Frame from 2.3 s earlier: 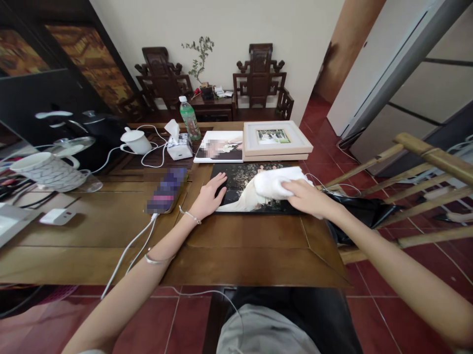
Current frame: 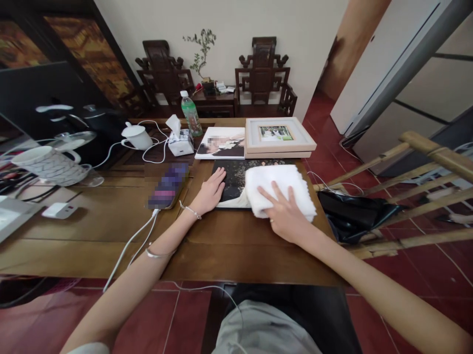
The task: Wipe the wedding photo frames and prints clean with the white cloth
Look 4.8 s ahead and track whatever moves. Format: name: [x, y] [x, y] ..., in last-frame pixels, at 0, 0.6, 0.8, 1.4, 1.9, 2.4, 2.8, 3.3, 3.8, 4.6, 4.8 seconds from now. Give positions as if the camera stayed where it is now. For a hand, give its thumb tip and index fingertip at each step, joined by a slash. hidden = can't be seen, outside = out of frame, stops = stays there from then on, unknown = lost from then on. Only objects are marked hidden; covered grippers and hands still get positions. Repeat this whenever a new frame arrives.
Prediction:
white folded cloth: [278, 190] [253, 184] [274, 188] [254, 191] [298, 184] [241, 198] [276, 180] [238, 162] [293, 176] [281, 163] [288, 184]
left hand: [224, 183]/[228, 173] [223, 183]/[228, 171] [223, 182]/[228, 172] [222, 182]/[228, 172] [223, 182]/[229, 172] [210, 171]/[220, 163] [228, 183]/[230, 173] stops
right hand: [275, 216]/[262, 214] [244, 205]/[233, 202] [276, 216]/[260, 214] [245, 215]/[235, 214] [283, 201]/[273, 191] [237, 227]/[226, 227] [271, 196]/[259, 192] [226, 164]/[222, 167] [298, 188]/[289, 192] [285, 173]/[278, 177] [289, 202]/[278, 203]

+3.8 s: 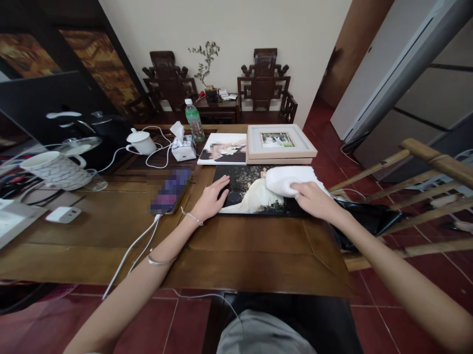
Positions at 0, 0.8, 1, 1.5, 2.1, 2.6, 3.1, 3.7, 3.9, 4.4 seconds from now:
white folded cloth: [294, 182] [282, 169] [289, 190] [275, 185] [272, 192] [262, 180] [266, 186] [257, 178] [255, 169] [264, 196]
right hand: [300, 194]/[290, 198] [286, 179]/[279, 183] [290, 208]/[279, 209] [276, 198]/[268, 202] [271, 212]/[259, 211] [261, 188]/[254, 192] [265, 194]/[259, 199] [251, 181]/[246, 185] [246, 177]/[240, 178] [263, 212]/[255, 214]

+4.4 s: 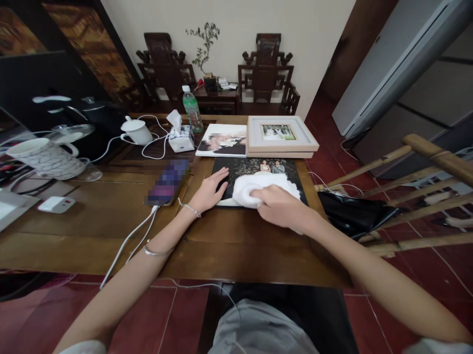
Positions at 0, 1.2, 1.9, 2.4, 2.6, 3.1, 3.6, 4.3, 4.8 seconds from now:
white folded cloth: [265, 190] [254, 168] [287, 164] [292, 187] [286, 169] [289, 185] [292, 165] [290, 196] [244, 186]
left hand: [229, 183]/[232, 174] [230, 183]/[234, 175] [230, 183]/[232, 174] [231, 184]/[234, 174] [231, 184]/[233, 174] [231, 183]/[233, 174] [231, 183]/[233, 174] [231, 183]/[232, 173] [210, 165]/[225, 162]
right hand: [263, 205]/[254, 207] [242, 172]/[234, 172] [294, 179]/[284, 181] [293, 210]/[280, 209] [286, 182]/[277, 184] [298, 195]/[292, 203] [289, 162]/[286, 165] [304, 210]/[296, 215] [232, 212]/[222, 206]

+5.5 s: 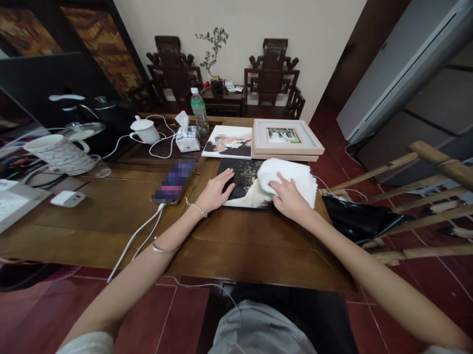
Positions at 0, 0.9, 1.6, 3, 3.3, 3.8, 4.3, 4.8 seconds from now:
white folded cloth: [287, 181] [301, 184] [280, 173] [280, 203] [278, 175] [275, 199] [272, 178] [304, 188]
right hand: [277, 195]/[266, 190] [300, 202]/[285, 198] [269, 190]/[260, 187] [277, 229]/[264, 229] [263, 186]/[258, 185] [268, 222]/[257, 223] [255, 190]/[249, 188] [291, 196]/[286, 195]

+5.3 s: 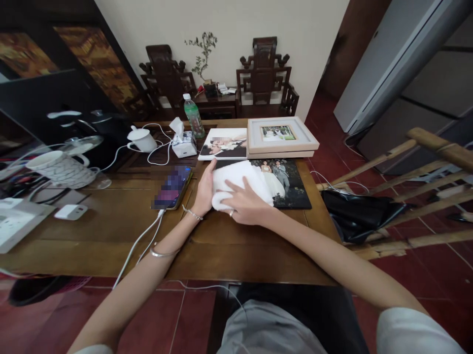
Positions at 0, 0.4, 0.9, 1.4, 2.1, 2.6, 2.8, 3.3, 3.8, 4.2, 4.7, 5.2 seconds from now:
white folded cloth: [241, 186] [276, 184] [240, 166] [285, 167] [287, 182] [285, 170] [294, 195] [277, 169] [278, 198] [267, 181] [260, 185] [297, 181]
left hand: [209, 172]/[216, 158] [230, 183]/[232, 173] [231, 186]/[233, 174] unknown
right hand: [228, 208]/[220, 208] [264, 199]/[260, 199] [220, 156]/[220, 155] [272, 159]/[270, 162] [276, 190]/[277, 196] [274, 174]/[275, 181] [282, 209]/[282, 215] [265, 172]/[266, 180] [269, 223]/[262, 225] [252, 192]/[249, 190] [248, 203]/[240, 202] [292, 200]/[281, 193]

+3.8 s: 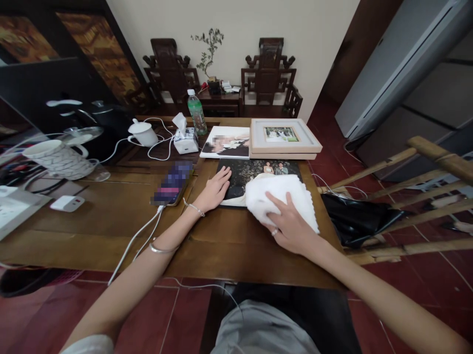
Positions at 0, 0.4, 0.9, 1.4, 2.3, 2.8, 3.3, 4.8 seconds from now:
white folded cloth: [280, 200] [270, 182] [263, 185] [300, 183] [300, 180] [245, 193] [279, 175] [286, 169]
left hand: [230, 182]/[234, 171] [230, 183]/[235, 172] [229, 183]/[234, 173] [229, 182]/[235, 173] [229, 182]/[235, 173] [218, 171]/[226, 160] [232, 183]/[235, 173] [232, 184]/[235, 174]
right hand: [270, 223]/[263, 225] [255, 191]/[251, 190] [249, 203]/[241, 201] [293, 202]/[283, 194] [292, 196]/[277, 188] [238, 216]/[228, 218] [274, 189]/[260, 183] [289, 184]/[274, 182]

